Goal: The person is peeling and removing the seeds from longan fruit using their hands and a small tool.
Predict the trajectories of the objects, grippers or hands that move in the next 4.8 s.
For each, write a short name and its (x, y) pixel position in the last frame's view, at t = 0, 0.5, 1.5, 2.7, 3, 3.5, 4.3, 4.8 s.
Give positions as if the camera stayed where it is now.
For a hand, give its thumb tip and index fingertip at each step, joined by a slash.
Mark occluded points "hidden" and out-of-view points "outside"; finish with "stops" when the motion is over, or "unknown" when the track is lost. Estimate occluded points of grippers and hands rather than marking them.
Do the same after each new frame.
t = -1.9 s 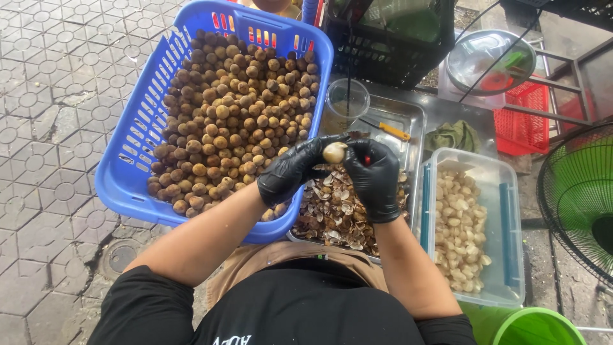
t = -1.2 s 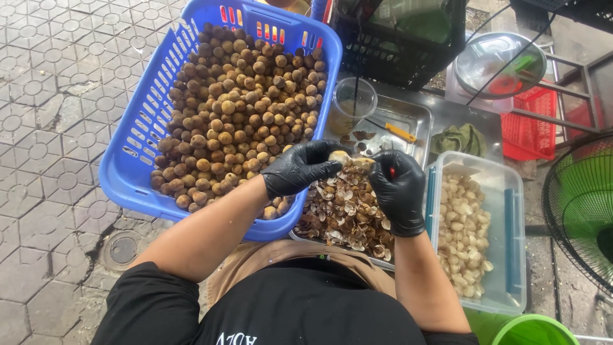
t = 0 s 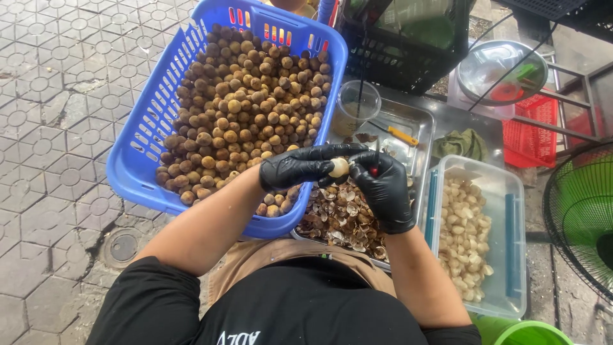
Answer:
small red-handled knife: (374, 170) (371, 166) hidden hidden (476, 243) (425, 221) (429, 233) (421, 235)
longan fruit: (338, 168) (337, 154) (342, 140) (453, 182) hidden hidden hidden hidden
left hand: (332, 172)/(355, 148) (340, 152)/(350, 148) (337, 148)/(342, 128) (465, 194)/(471, 156) (337, 138)/(344, 112) (227, 153)/(209, 115) (262, 106)/(250, 82) (213, 130)/(214, 119)
right hand: (353, 167)/(350, 162) (357, 159)/(353, 162) (353, 167)/(353, 137) (499, 211)/(488, 208) (501, 216)/(495, 208) (428, 201)/(444, 176) (430, 218)/(442, 193) (424, 217)/(436, 191)

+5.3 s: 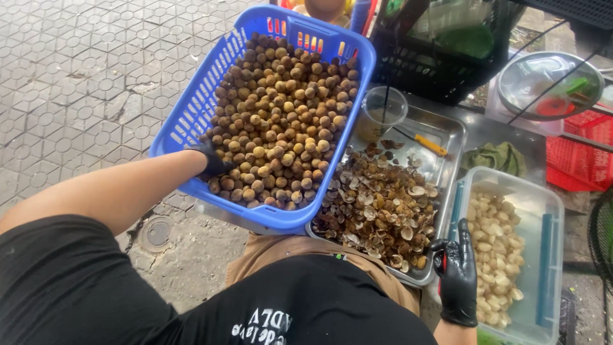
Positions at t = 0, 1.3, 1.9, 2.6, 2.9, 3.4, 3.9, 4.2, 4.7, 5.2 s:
small red-handled knife: (444, 264) (426, 259) hidden hidden (382, 229) (392, 246) (392, 254) (396, 198) (384, 190) (381, 184)
longan fruit: hidden hidden hidden hidden hidden hidden (348, 146) (374, 166) stops
left hand: (234, 165)/(204, 137) (255, 138)/(256, 136) (267, 146)/(258, 137) (265, 148)/(261, 136) (266, 147)/(266, 135) (270, 139)/(275, 124) (343, 154)/(363, 135) (365, 177)/(382, 152) (367, 174)/(380, 154) (362, 168)/(377, 154)
right hand: (450, 242)/(464, 217) (428, 240)/(439, 215) (424, 248)/(435, 222) (392, 232)/(405, 200) (384, 216)/(396, 176) (394, 228)/(402, 192) (392, 224)/(389, 199) (392, 205)/(402, 173) (379, 205)/(391, 169) (377, 194)/(386, 170)

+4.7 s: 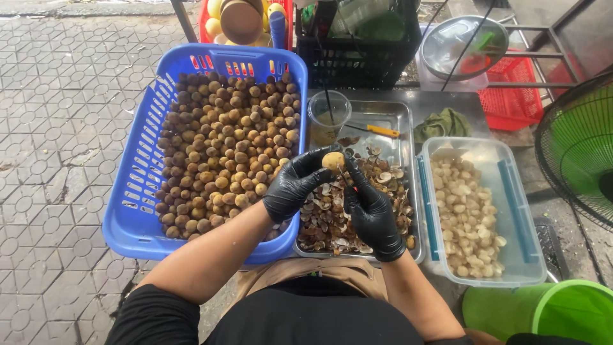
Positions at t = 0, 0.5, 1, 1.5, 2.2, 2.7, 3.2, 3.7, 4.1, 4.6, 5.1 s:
small red-handled knife: (349, 182) (345, 177) hidden hidden hidden (350, 174) (346, 166) (344, 163) (346, 166) (356, 174) (348, 171)
longan fruit: (332, 161) (330, 163) (319, 152) (317, 157) (313, 153) (314, 157) (312, 153) (316, 149) (315, 154) (314, 153) (317, 158)
left hand: (328, 173)/(334, 150) (321, 169)/(331, 150) (315, 162)/(325, 141) (320, 174)/(324, 145) (314, 168)/(315, 142) (318, 172)/(315, 144) (317, 167)/(312, 140) (317, 163)/(313, 139) (308, 160)/(312, 141) (309, 161)/(312, 134) (308, 163)/(312, 146)
right hand: (348, 197)/(348, 161) (344, 187)/(344, 163) (368, 191)/(369, 169) (343, 188)/(335, 166) (330, 186)/(327, 162) (330, 165)/(331, 152) (329, 156)/(328, 151) (327, 152)/(327, 145) (334, 155)/(333, 155) (342, 171)/(333, 161) (331, 160)/(330, 154)

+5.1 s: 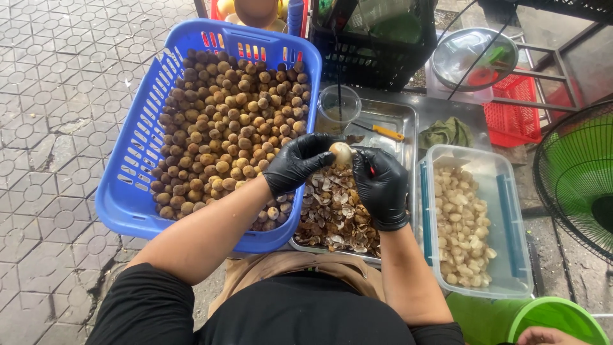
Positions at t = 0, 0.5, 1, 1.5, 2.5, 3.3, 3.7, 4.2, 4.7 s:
small red-handled knife: (372, 171) (360, 173) (363, 171) (366, 169) (374, 173) (369, 164) (365, 170) (347, 170) (379, 173)
longan fruit: (340, 153) (334, 156) (333, 156) (337, 152) (333, 151) (335, 152) (334, 154) (326, 151) (325, 165)
left hand: (330, 157)/(334, 141) (336, 159)/(340, 149) (334, 168)/(339, 147) (336, 162)/(338, 144) (336, 165)/(338, 131) (330, 162)/(336, 141) (325, 152)/(339, 142) (321, 151)/(328, 144) (321, 162)/(330, 153)
right hand: (356, 157)/(356, 151) (341, 164)/(349, 162) (370, 176)/(373, 167) (349, 163)/(347, 157) (351, 166)/(352, 151) (355, 158)/(354, 150) (357, 159)/(355, 153) (331, 165)/(335, 145) (360, 170)/(359, 164)

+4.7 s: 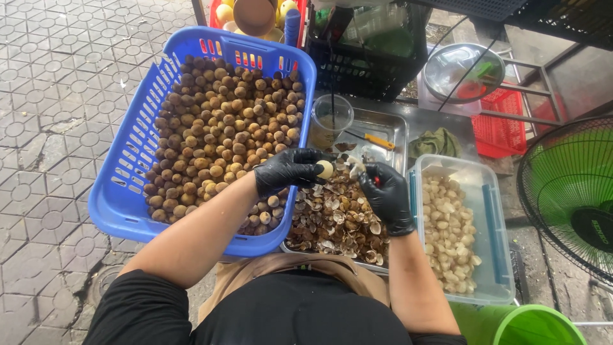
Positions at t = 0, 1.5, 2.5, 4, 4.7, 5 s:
small red-handled knife: (376, 179) hidden (412, 211) (340, 188) (356, 189) (352, 189)
longan fruit: (324, 170) (336, 166) hidden hidden hidden hidden
longan fruit: hidden hidden hidden (308, 171) (322, 161) (341, 168)
left hand: (320, 167)/(329, 159) (330, 170)/(331, 137) (180, 117)/(185, 110) (304, 184)/(310, 155) (320, 169)/(328, 143) (333, 175)/(343, 155)
right hand: (358, 176)/(357, 170) (340, 175)/(340, 158) (435, 192)/(418, 186) (332, 203)/(339, 166) (357, 206)/(364, 168) (355, 209)/(365, 168)

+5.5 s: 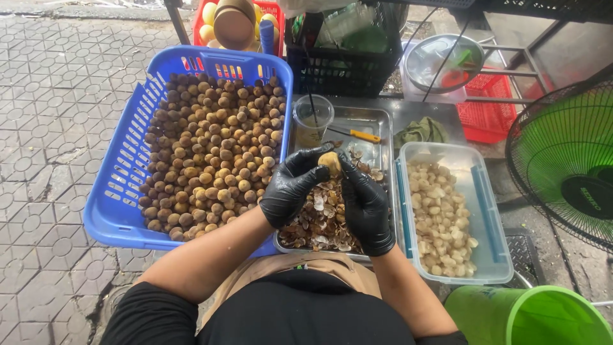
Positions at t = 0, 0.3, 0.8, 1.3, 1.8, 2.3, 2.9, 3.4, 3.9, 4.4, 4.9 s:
small red-handled knife: hidden hidden hidden hidden (357, 178) (357, 171) (350, 205) (380, 210) (356, 175) (347, 168) (399, 177)
longan fruit: (329, 163) (336, 163) (327, 162) (324, 162) (324, 160) (326, 159) (325, 163) (328, 171) (321, 155) (317, 159) hidden
left hand: (323, 171)/(325, 151) (326, 163)/(339, 148) (328, 174)/(330, 150) (327, 177)/(327, 152) (322, 170)/(322, 150) (317, 162)/(327, 149) (322, 171)/(328, 159) (324, 174)/(346, 171) (323, 166)/(326, 148) (317, 164)/(322, 155) (381, 164)/(386, 153)
right hand: (343, 182)/(341, 160) (358, 179)/(359, 159) (352, 194)/(344, 174) (342, 193)/(335, 169) (336, 172)/(340, 154) (343, 164)/(339, 159) (353, 171)/(349, 167) (390, 179)/(385, 181) (336, 171)/(336, 160) (329, 167)/(330, 161) (388, 174)/(395, 167)

